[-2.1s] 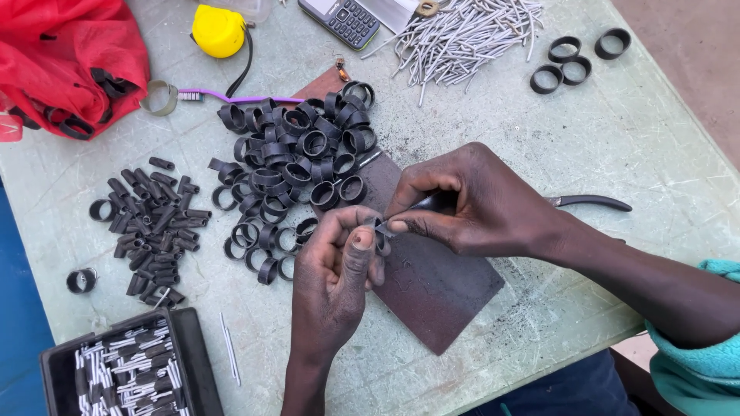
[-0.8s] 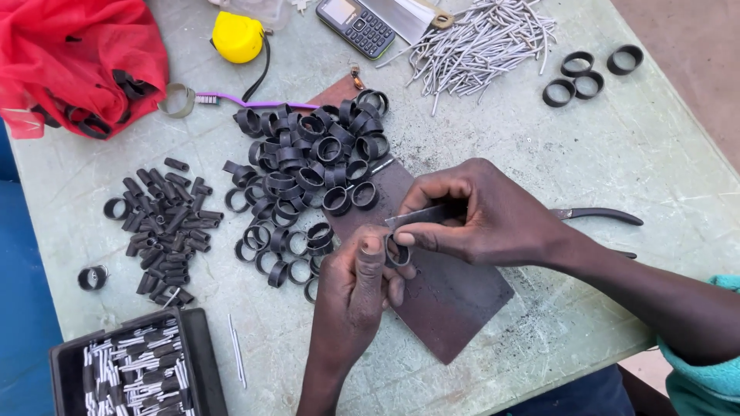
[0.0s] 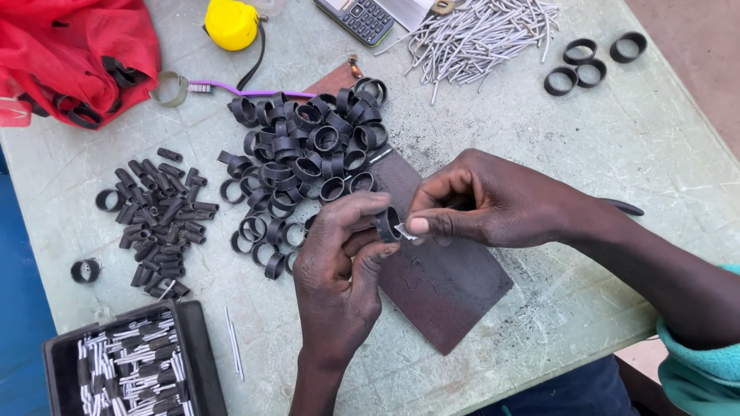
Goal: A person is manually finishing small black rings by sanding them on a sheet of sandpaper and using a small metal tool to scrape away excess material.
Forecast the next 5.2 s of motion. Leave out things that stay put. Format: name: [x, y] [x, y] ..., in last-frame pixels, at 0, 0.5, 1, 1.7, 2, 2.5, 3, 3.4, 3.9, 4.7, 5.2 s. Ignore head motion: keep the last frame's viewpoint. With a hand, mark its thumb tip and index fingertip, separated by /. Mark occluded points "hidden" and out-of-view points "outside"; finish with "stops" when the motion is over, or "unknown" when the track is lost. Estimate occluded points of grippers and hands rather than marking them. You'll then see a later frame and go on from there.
small black plastic ring: [388, 224] [396, 229] [390, 228] [391, 238] [385, 239] [391, 223] [383, 230] [384, 236] stops
small flat metal blade: [425, 224] [433, 218] [426, 206] [434, 210] [431, 189] [427, 196] [421, 200] [418, 233] [437, 210] [435, 216] [433, 217]
left hand: [387, 233]/[384, 201] [397, 238]/[396, 208] [387, 242]/[384, 194] [372, 231]/[400, 236] [351, 224]/[405, 246] [406, 237]/[385, 199] [396, 237]/[379, 203] [375, 229]/[381, 225] [404, 241]/[390, 212] [403, 250]/[383, 215] [385, 241]/[391, 229]
right hand: [407, 230]/[413, 250] [407, 223]/[399, 228] [408, 215]/[408, 232] [404, 218]/[405, 219] [414, 220]/[404, 206] [408, 216]/[401, 210] [398, 225]/[387, 229] [409, 244]/[406, 256] [403, 232]/[400, 235] [403, 235]/[400, 240] [398, 233]/[404, 242]

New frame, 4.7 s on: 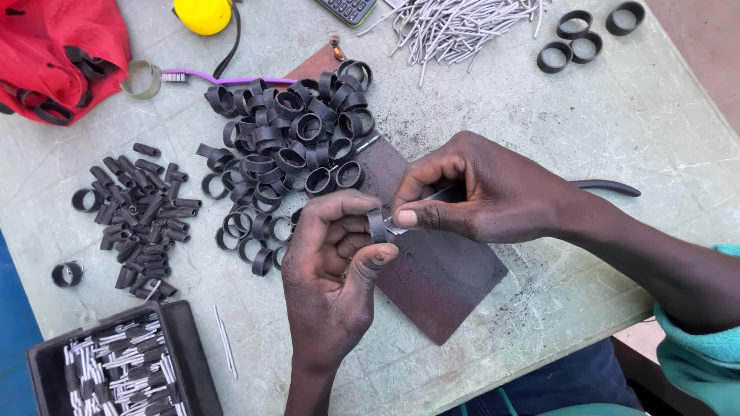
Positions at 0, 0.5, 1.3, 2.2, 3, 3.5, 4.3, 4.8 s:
small black plastic ring: [377, 226] [376, 230] [384, 226] [378, 227] [379, 219] [380, 234] [366, 215] [381, 228]
left hand: [391, 242]/[370, 205] [372, 234]/[379, 220] [393, 243]/[385, 202] [366, 219]/[384, 213] [383, 237]/[377, 200] [369, 225]/[388, 226] [362, 230]/[364, 194] [362, 222]/[386, 213]

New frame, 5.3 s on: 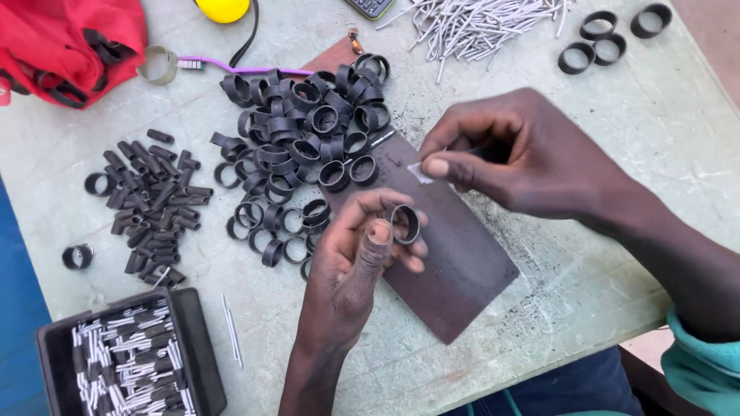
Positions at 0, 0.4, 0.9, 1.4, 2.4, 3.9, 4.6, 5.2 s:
small black plastic ring: [405, 224] [398, 215] [392, 215] [395, 211] [393, 216] [385, 214] [369, 209] [371, 235]
small flat metal blade: [449, 163] [446, 179] [442, 179] [442, 186] [439, 168] [438, 179] [495, 94] [523, 114]
left hand: [386, 226]/[409, 203] [390, 232]/[394, 188] [404, 232]/[385, 176] [396, 228]/[387, 186] [376, 233]/[392, 193] [386, 232]/[381, 192] [374, 231]/[362, 186] [387, 262]/[363, 208]
right hand: [425, 174]/[425, 181] [417, 196]/[415, 191] [416, 202]/[419, 196] [407, 203]/[416, 206] [418, 183]/[416, 177] [412, 200]/[412, 189] [467, 98]/[476, 97] [455, 191]/[443, 196]

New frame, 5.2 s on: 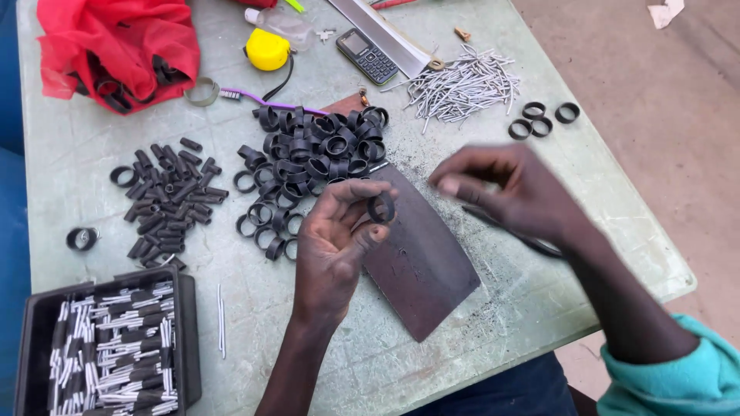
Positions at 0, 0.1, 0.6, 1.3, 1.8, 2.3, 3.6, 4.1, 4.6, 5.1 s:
small black plastic ring: [380, 208] [393, 213] [447, 219] [435, 245] [451, 265] [432, 265] [435, 261] [446, 216] [439, 221] [426, 243]
left hand: [391, 227]/[375, 190] [400, 227]/[386, 197] [430, 269]/[391, 218] [424, 278]/[393, 216] [419, 280]/[392, 213] [426, 280]/[395, 214] [429, 282]/[400, 218] [433, 282]/[398, 225] [430, 276]/[395, 221] [428, 278]/[394, 223]
right hand: [439, 188]/[430, 195] [416, 222]/[402, 217] [446, 224]/[456, 223] [443, 255]/[436, 247] [452, 241]/[460, 267] [433, 265]/[436, 266] [439, 246]/[440, 264] [453, 200]/[445, 218] [451, 216]/[445, 210] [422, 254]/[419, 248]

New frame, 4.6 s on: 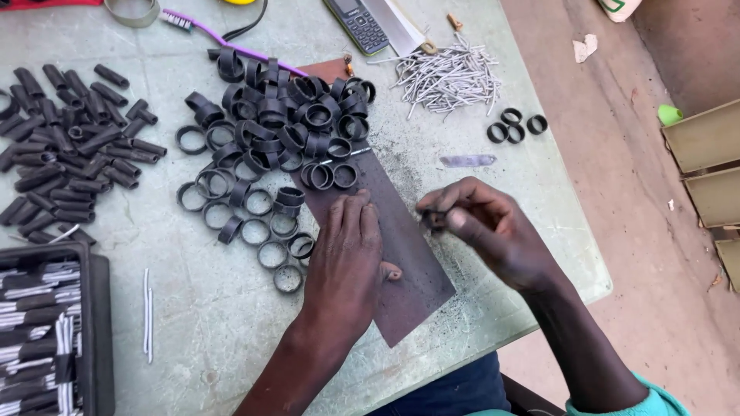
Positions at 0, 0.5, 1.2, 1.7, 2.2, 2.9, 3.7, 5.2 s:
small black plastic ring: [434, 218] [411, 238] [438, 276] [428, 230] [405, 258] [406, 243] [429, 273] hidden
left hand: [404, 273]/[374, 210] [402, 275]/[374, 212] [379, 269]/[380, 208] [401, 279]/[375, 226] [405, 278]/[375, 219] [404, 272]/[374, 214] [399, 275]/[380, 229] [395, 282]/[374, 218]
right hand: [450, 215]/[440, 207] [404, 250]/[401, 243] [456, 292]/[434, 287] [432, 230]/[423, 213] [402, 258]/[392, 242] [410, 256]/[398, 240] [454, 284]/[426, 284] [384, 202]/[377, 185]

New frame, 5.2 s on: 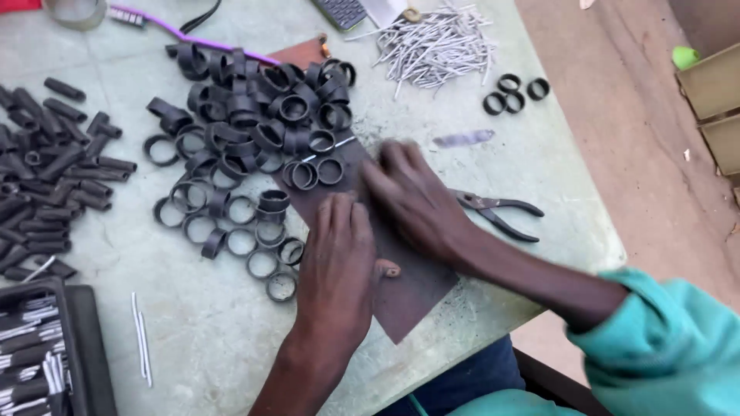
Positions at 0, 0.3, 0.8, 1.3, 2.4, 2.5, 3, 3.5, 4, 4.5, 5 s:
small black plastic ring: hidden hidden hidden [387, 200] [416, 246] [419, 250] [412, 235] [405, 216] [404, 215] [397, 211] [393, 211]
small flat metal blade: [464, 139] [464, 139] [464, 139] [464, 139] [464, 139] [464, 139] [464, 139] [464, 139] [468, 140] [474, 195] [437, 195]
left hand: [396, 270]/[367, 206] [395, 267]/[366, 203] [400, 267]/[364, 215] [400, 275]/[361, 221] [378, 264]/[363, 204] [375, 263]/[364, 198] [394, 265]/[367, 206] [414, 230]/[411, 190] [423, 239]/[405, 190] [408, 229]/[403, 184] [406, 227]/[402, 195]
right hand: [376, 188]/[366, 171] [464, 295]/[435, 276] [429, 272]/[424, 265] [401, 199]/[384, 159] [401, 223]/[372, 203] [442, 265]/[410, 257] [424, 252]/[400, 230] [411, 217]/[412, 204] [474, 139]/[465, 135] [486, 194]/[488, 221] [410, 199]/[430, 216]

